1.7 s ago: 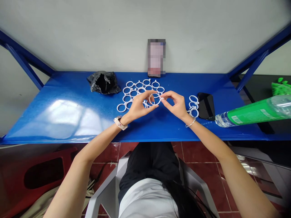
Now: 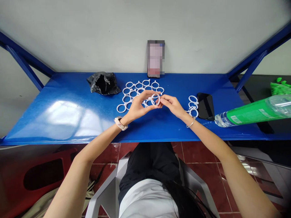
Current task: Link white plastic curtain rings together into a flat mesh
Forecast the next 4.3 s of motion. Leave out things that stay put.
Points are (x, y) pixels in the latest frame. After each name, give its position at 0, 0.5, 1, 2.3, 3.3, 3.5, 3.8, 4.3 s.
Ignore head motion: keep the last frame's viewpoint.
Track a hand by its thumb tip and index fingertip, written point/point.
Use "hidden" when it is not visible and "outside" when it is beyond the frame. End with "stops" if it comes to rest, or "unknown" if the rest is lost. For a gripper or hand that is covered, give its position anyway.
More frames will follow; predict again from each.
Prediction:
white plastic curtain ring: (156, 100) (157, 101) (161, 101) (159, 103) (159, 103) hidden hidden hidden
white plastic curtain ring: (193, 99) (193, 99) (193, 99) (157, 97) stops
left hand: (160, 108)/(158, 94) (159, 107)/(157, 95) (157, 106)/(160, 99) (155, 106)/(159, 99) (157, 107)/(157, 105) (155, 103)/(154, 104) (156, 104)/(153, 103) (157, 104)/(157, 90)
right hand: (160, 99)/(158, 103) (160, 100)/(160, 105) (162, 98)/(164, 103) (161, 101)/(158, 98) (160, 100)/(159, 95) (158, 103)/(159, 94) (160, 101)/(160, 98) (161, 100)/(161, 99)

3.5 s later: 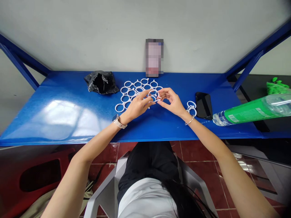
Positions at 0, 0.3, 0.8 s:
left hand: (153, 102)/(152, 103) (155, 103)/(152, 102) (156, 104)/(155, 89)

